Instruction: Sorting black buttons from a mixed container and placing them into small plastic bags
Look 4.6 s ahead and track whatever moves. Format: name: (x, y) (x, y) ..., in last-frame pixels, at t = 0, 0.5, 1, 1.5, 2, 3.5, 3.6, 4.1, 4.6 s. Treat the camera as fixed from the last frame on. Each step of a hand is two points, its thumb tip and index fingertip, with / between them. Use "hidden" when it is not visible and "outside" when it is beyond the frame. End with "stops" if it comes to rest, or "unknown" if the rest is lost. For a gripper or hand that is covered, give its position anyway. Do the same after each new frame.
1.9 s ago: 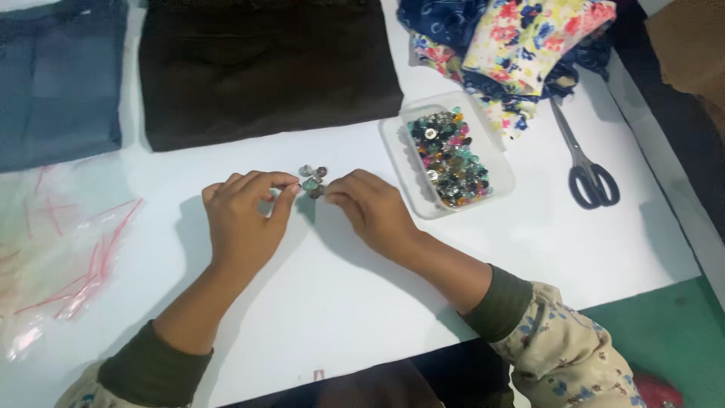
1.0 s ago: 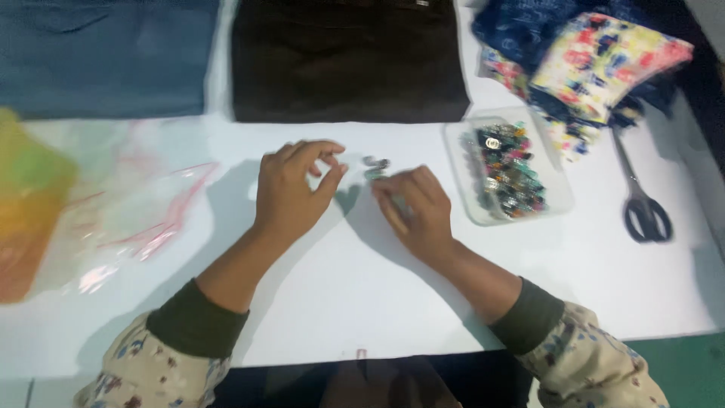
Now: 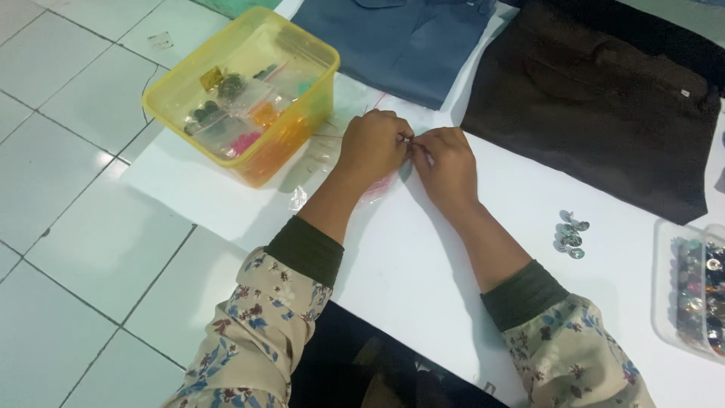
small clear zip bag: (408, 142) (463, 147) (538, 213) (575, 236) (571, 253) (558, 253) (556, 251) (551, 264) (539, 237)
left hand: (402, 142)/(409, 137) (454, 143)/(450, 135) (544, 188)/(545, 184) (560, 223)/(546, 217) (563, 255)/(548, 240) (558, 298)/(578, 255) (564, 287)/(576, 252) (572, 312)/(580, 262) (538, 264)/(565, 228)
right hand: (418, 148)/(416, 143) (496, 146)/(488, 140) (526, 228)/(522, 226) (597, 247)/(613, 228) (589, 250)/(594, 251) (572, 254)/(573, 256) (571, 254)/(574, 258) (552, 260)/(547, 259) (590, 246)/(591, 237)

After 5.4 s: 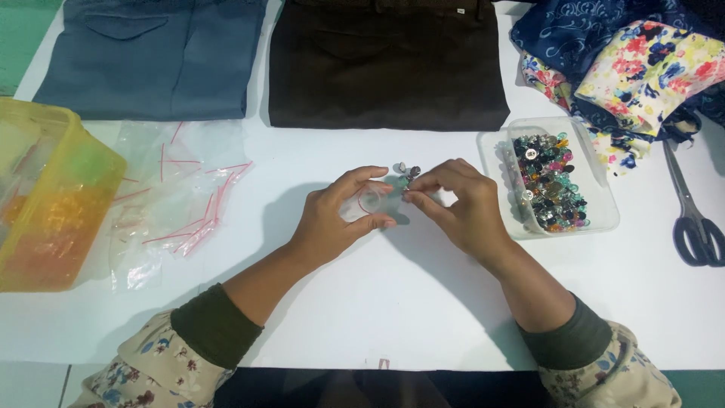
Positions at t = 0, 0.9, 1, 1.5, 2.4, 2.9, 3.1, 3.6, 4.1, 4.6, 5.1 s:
right hand: (407, 195)/(411, 190) (405, 199)/(407, 191) (404, 192)/(406, 187) (424, 172)/(425, 166) (396, 191)/(397, 184) (398, 198)/(403, 186) (401, 199)/(401, 192) (400, 192)/(398, 187) (410, 186)/(402, 172) (398, 191)/(392, 185) (380, 196)/(374, 186)

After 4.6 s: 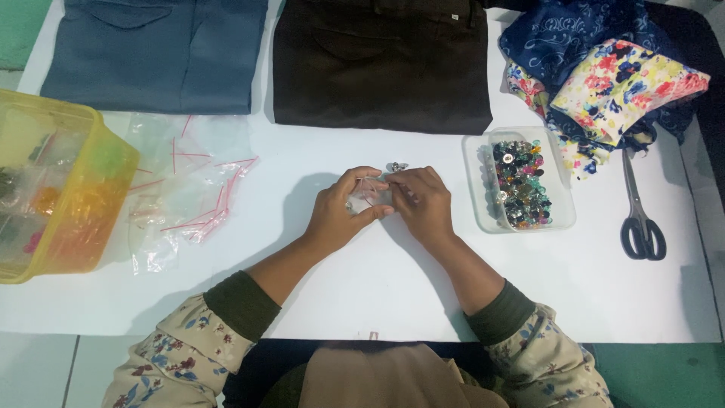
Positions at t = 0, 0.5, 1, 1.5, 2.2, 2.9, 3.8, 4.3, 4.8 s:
left hand: (390, 211)/(379, 176) (394, 212)/(382, 178) (390, 210)/(380, 178) (392, 208)/(382, 177) (396, 211)/(383, 178) (395, 211)/(383, 176) (390, 211)/(381, 173) (385, 204)/(378, 166) (372, 207)/(359, 160)
right hand: (392, 184)/(388, 179) (378, 190)/(373, 182) (400, 177)/(402, 157) (405, 177)/(401, 169) (388, 183)/(381, 179) (398, 175)/(399, 165) (397, 179)/(392, 173) (390, 181)/(371, 177) (363, 198)/(361, 193)

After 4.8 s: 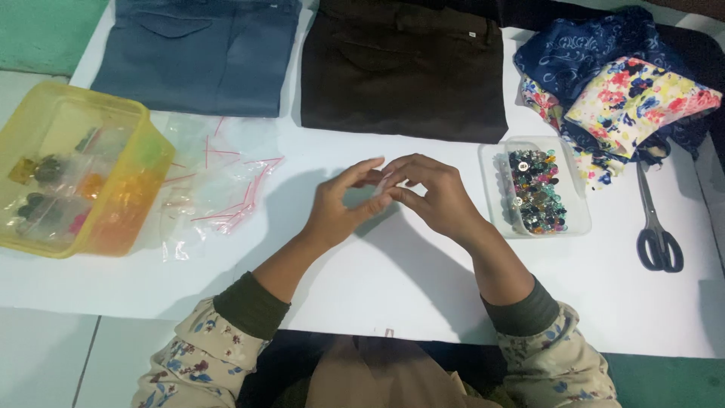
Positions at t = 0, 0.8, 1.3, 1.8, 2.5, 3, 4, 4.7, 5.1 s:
small clear zip bag: (379, 184) (167, 234) outside outside outside hidden hidden hidden hidden
left hand: (393, 201)/(382, 157) (183, 223)/(187, 218) outside outside (100, 191)/(98, 185) (396, 182)/(394, 196) (523, 180)/(529, 172) (530, 193)/(528, 189) (533, 180)/(538, 176)
right hand: (386, 191)/(384, 187) (198, 217)/(190, 218) outside (59, 197)/(39, 215) (198, 175)/(163, 170) (539, 164)/(528, 146) (551, 196)/(547, 182) (553, 187)/(550, 177) (553, 176)/(553, 166)

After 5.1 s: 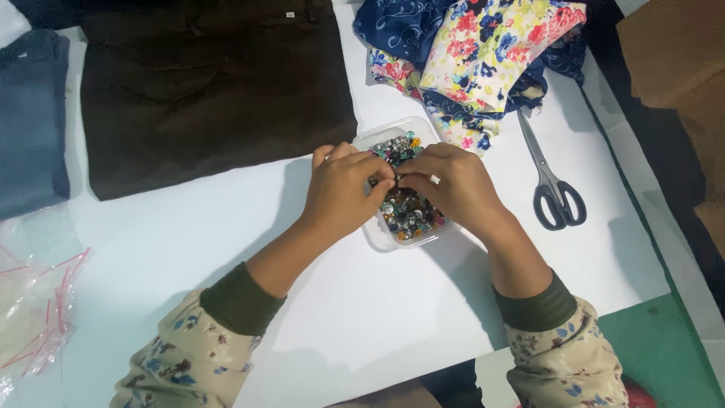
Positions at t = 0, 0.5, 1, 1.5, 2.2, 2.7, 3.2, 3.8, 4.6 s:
round black button: hidden (280, 208) (262, 211) stops
round black button: hidden (297, 219) (277, 206) (274, 208) stops
round black button: hidden hidden hidden hidden hidden hidden hidden (329, 210) (250, 226)
round black button: hidden hidden hidden hidden hidden hidden hidden (393, 184) (263, 225)
left hand: (386, 185)/(388, 180) (271, 214)/(272, 208) (255, 215)/(251, 203) (334, 222)/(337, 210) (391, 192)/(395, 191) (396, 206)/(402, 203) (400, 210)/(403, 205) (319, 218)/(320, 215) (238, 231)/(231, 211)
right hand: (400, 179)/(396, 168) (300, 222)/(295, 217) (287, 208)/(280, 204) (431, 183)/(421, 173) (419, 198)/(415, 191) (421, 196)/(418, 187) (421, 196)/(418, 186) (398, 181)/(389, 177) (271, 229)/(265, 219)

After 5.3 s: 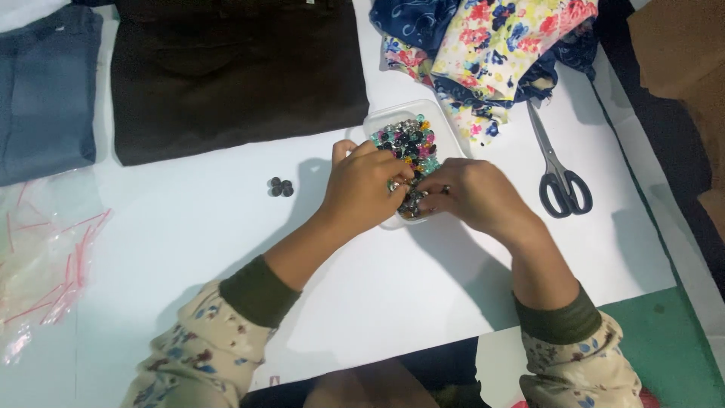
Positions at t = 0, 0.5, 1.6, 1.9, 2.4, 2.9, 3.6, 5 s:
left hand: (402, 187)/(407, 178) (401, 179)/(406, 178) (404, 181)/(405, 177) (402, 175)/(403, 173) (404, 206)/(401, 195) (393, 184)/(401, 182) (396, 169)/(394, 162) (268, 209)/(264, 215)
right hand: (423, 200)/(417, 184) (436, 179)/(423, 162) (430, 173)/(424, 164) (431, 170)/(424, 163) (418, 207)/(416, 186) (428, 181)/(421, 170) (409, 184)/(407, 174) (283, 214)/(276, 209)

